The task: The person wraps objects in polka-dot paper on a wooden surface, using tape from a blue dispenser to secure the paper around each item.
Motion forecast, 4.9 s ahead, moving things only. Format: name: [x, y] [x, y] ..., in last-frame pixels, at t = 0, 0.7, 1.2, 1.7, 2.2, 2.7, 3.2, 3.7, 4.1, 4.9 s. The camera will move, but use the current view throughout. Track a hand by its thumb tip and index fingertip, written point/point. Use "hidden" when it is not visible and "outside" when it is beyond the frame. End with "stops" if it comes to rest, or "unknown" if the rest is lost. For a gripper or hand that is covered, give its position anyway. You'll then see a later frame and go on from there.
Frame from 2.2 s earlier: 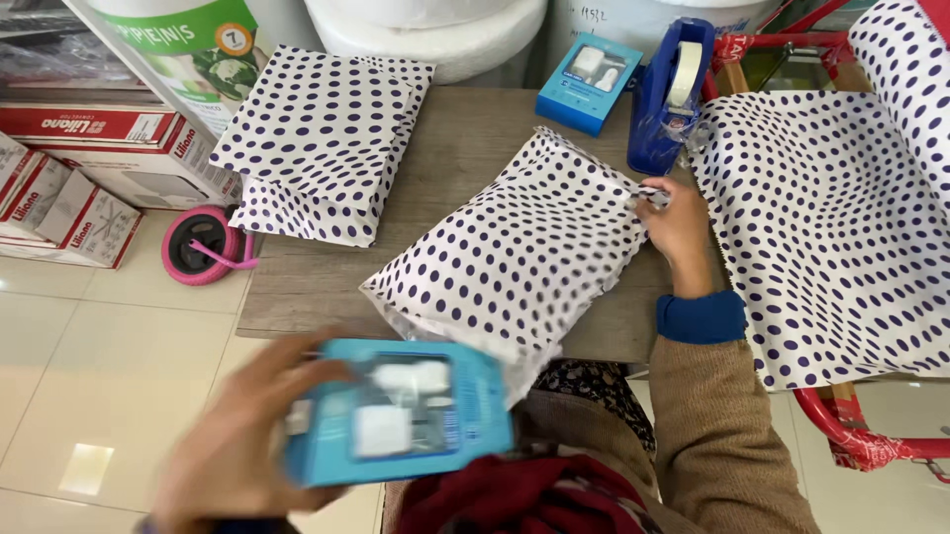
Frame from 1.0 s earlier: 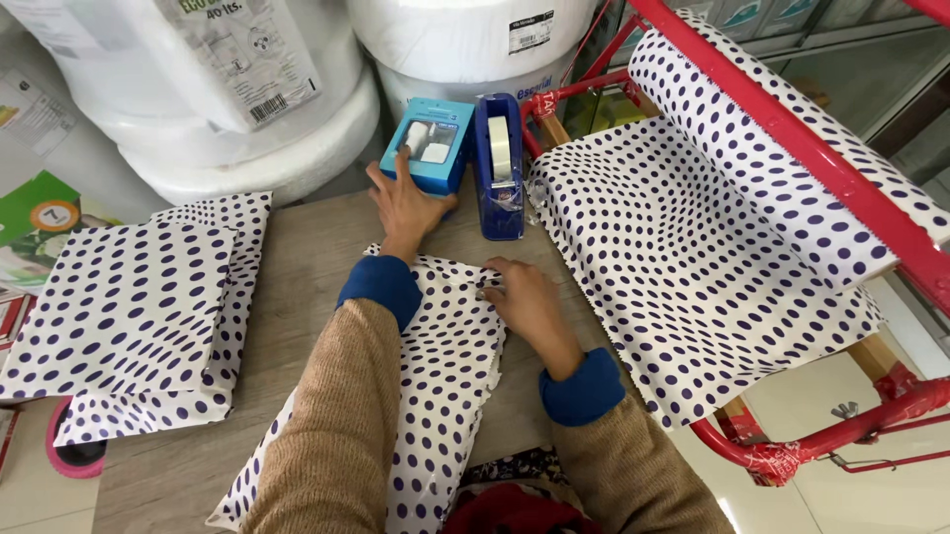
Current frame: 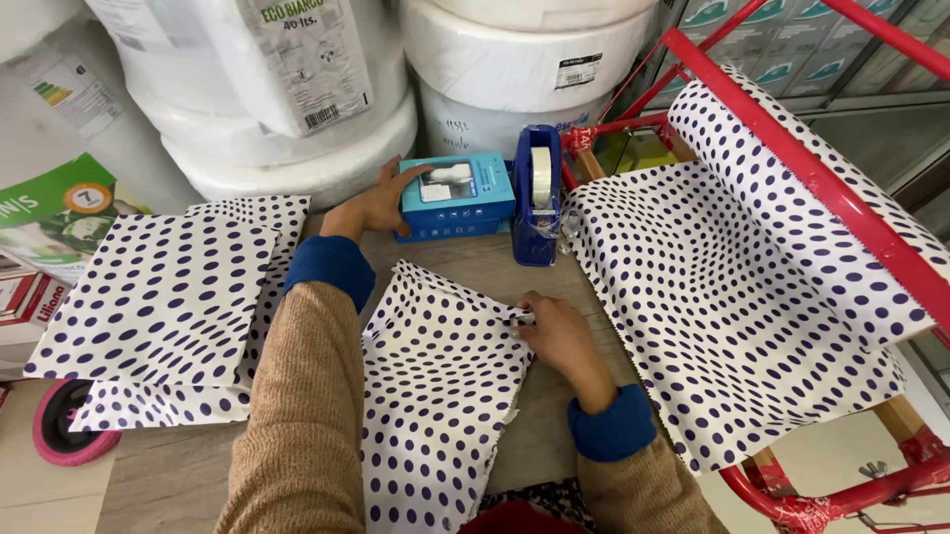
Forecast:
blue charger box: [456, 190] [456, 217] stops
folded polka-dot paper bag: [427, 393] [413, 431] [401, 400] [397, 425] [412, 408] [412, 381] [405, 388] [403, 387] [406, 373] [415, 378]
left hand: [408, 233]/[427, 166] [465, 367]/[483, 294] [439, 501]/[434, 439] [483, 507]/[499, 493] [505, 519]/[518, 501] [502, 506]/[492, 489] [487, 519]/[473, 510] [484, 516]/[471, 474] [494, 503]/[482, 458] [550, 510]/[533, 447]
right hand: [520, 330]/[521, 311] [525, 316]/[529, 306] [557, 355]/[573, 368] [568, 434]/[571, 399] [575, 460]/[568, 440] [530, 487]/[518, 467] [503, 489]/[499, 477] [503, 507]/[508, 481] [530, 484]/[541, 460] [552, 431]/[555, 416]

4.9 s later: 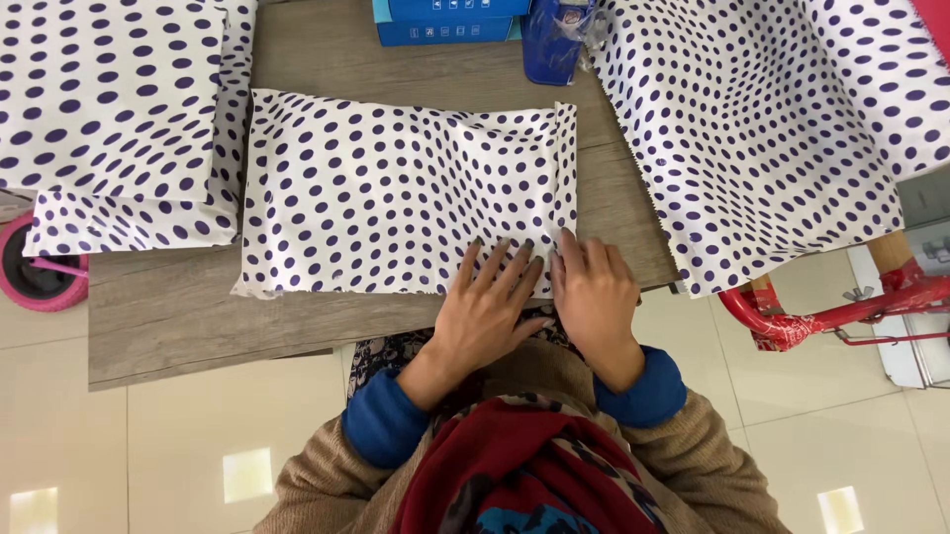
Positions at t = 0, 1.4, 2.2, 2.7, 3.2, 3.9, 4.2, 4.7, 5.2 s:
folded polka-dot paper bag: [411, 197] [401, 217] [404, 230] [407, 231] [410, 230] [407, 229] [410, 230] [410, 229] [417, 222]
left hand: [550, 323]/[538, 267] [550, 333]/[541, 266] [556, 256]/[540, 215] [558, 260]/[538, 216] [558, 266]/[557, 241] [550, 267]/[563, 244] [548, 268]/[562, 247] [549, 268]/[564, 246] [542, 276]/[564, 255]
right hand: [557, 253]/[562, 238] [559, 232]/[566, 243] [570, 234]/[561, 227] [560, 219]/[563, 223] [568, 222]/[563, 219] [568, 220]/[565, 222] [566, 221]/[568, 223] [563, 222]/[570, 224] [567, 236]/[568, 234]

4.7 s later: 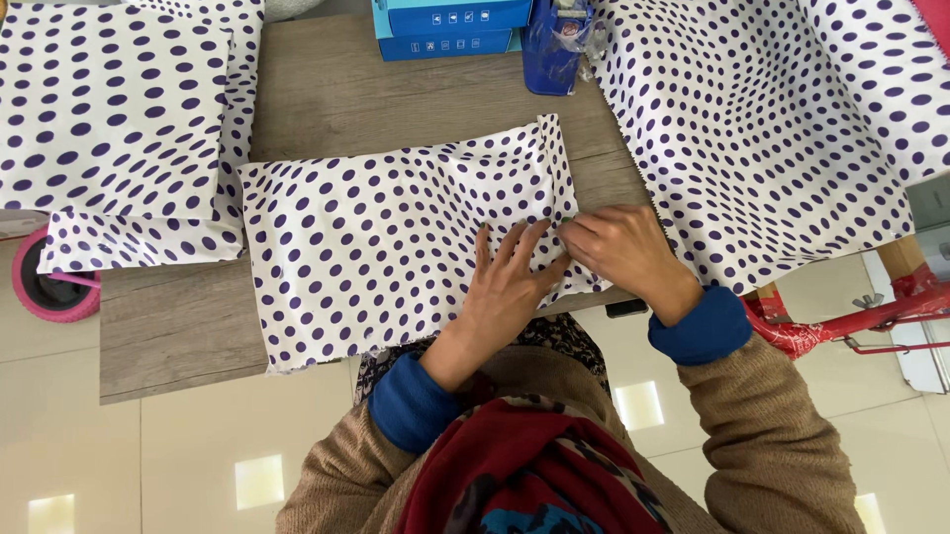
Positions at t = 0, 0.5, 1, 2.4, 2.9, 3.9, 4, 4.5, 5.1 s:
folded polka-dot paper bag: [411, 243] [418, 236] [419, 227] [421, 218] [428, 217] [428, 239] stops
left hand: [551, 280]/[565, 258] [543, 288]/[565, 267] [536, 297]/[567, 278] [531, 308]/[564, 299] [541, 313]/[568, 296] [571, 305]/[555, 241] [572, 306]/[556, 240] [581, 303]/[564, 239] [582, 305]/[562, 239]
right hand: [564, 234]/[571, 236] [568, 248]/[569, 246] [568, 243]/[573, 243] [564, 257]/[571, 257] [571, 271]/[571, 239] [599, 220]/[564, 210] [593, 225]/[571, 215] [584, 268]/[584, 244] [588, 265]/[589, 254]

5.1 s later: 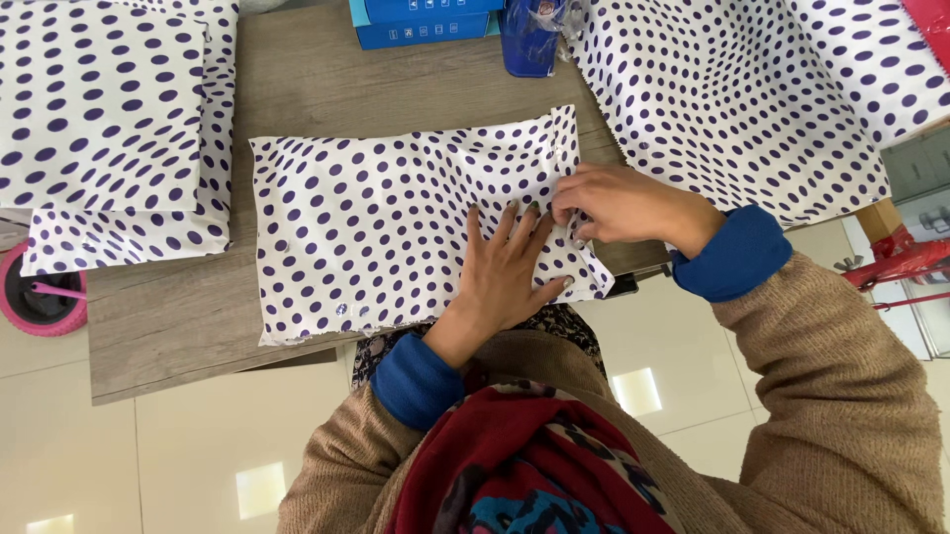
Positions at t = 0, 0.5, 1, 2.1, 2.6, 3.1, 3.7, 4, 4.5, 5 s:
folded polka-dot paper bag: [422, 228] [423, 217] [459, 126] [507, 143] [501, 137] [493, 133] [444, 135] [416, 180] [403, 203] [406, 205]
left hand: [570, 281]/[548, 218] [563, 284]/[546, 221] [504, 254]/[523, 236] [537, 279]/[538, 269] [537, 274]/[538, 272] [540, 294]/[541, 272] [555, 295]/[553, 263] [525, 300]/[533, 257] [520, 290]/[520, 270] [518, 280]/[522, 269]
right hand: [575, 242]/[575, 232] [585, 241]/[590, 235] [601, 248]/[590, 242] [564, 288]/[569, 284] [558, 281]/[577, 285] [562, 287]/[594, 262] [576, 243]/[615, 205] [568, 221]/[588, 161] [584, 280]/[583, 263] [579, 270]/[589, 261]

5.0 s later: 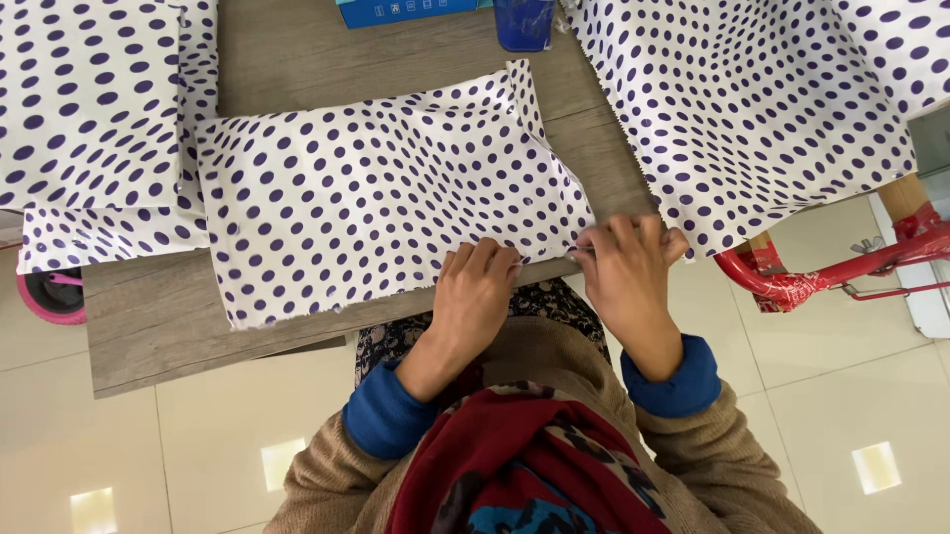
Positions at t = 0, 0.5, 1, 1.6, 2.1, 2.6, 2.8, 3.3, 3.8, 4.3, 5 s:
folded polka-dot paper bag: [393, 196] [411, 192] [418, 212] [419, 227] [428, 237] [421, 246] [418, 244] [422, 230] [417, 226] [412, 224] [408, 223]
left hand: [511, 271]/[514, 260] [510, 244]/[539, 207] [531, 242]/[535, 189] [542, 251]/[540, 180] [566, 243]/[556, 186] [556, 174]/[599, 109] [560, 146]/[555, 132] [557, 125]/[553, 100] [546, 124]/[579, 75] [532, 108]/[580, 44] [522, 145]/[585, 84]
right hand: [575, 259]/[586, 249] [599, 223]/[603, 223] [596, 193]/[594, 190] [564, 215]/[586, 199] [621, 185]/[602, 163] [595, 167]/[584, 173] [581, 163]/[577, 157] [547, 164]/[562, 145] [537, 147]/[557, 143] [531, 158]/[557, 136] [535, 181]/[554, 159]

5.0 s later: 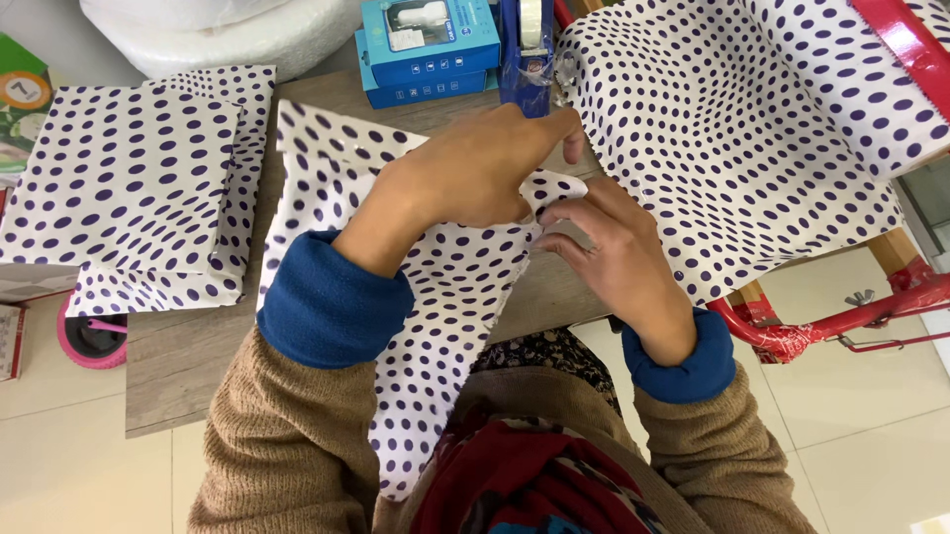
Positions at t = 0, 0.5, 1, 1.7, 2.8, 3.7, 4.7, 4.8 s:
folded polka-dot paper bag: [420, 276] [428, 278] [431, 280] [424, 278] [426, 277] [416, 298] stops
left hand: [520, 209]/[571, 159] [523, 195]/[559, 157] [509, 194]/[524, 140] [499, 191]/[507, 131] [513, 206]/[513, 145] [512, 275]/[496, 227] [506, 264]/[500, 246] [500, 254]/[498, 248]
right hand: [533, 239]/[548, 221] [543, 227]/[553, 219] [528, 207]/[532, 205] [509, 221]/[513, 201] [525, 224]/[529, 215] [518, 239]/[521, 211] [524, 251]/[527, 229] [522, 256]/[532, 224]

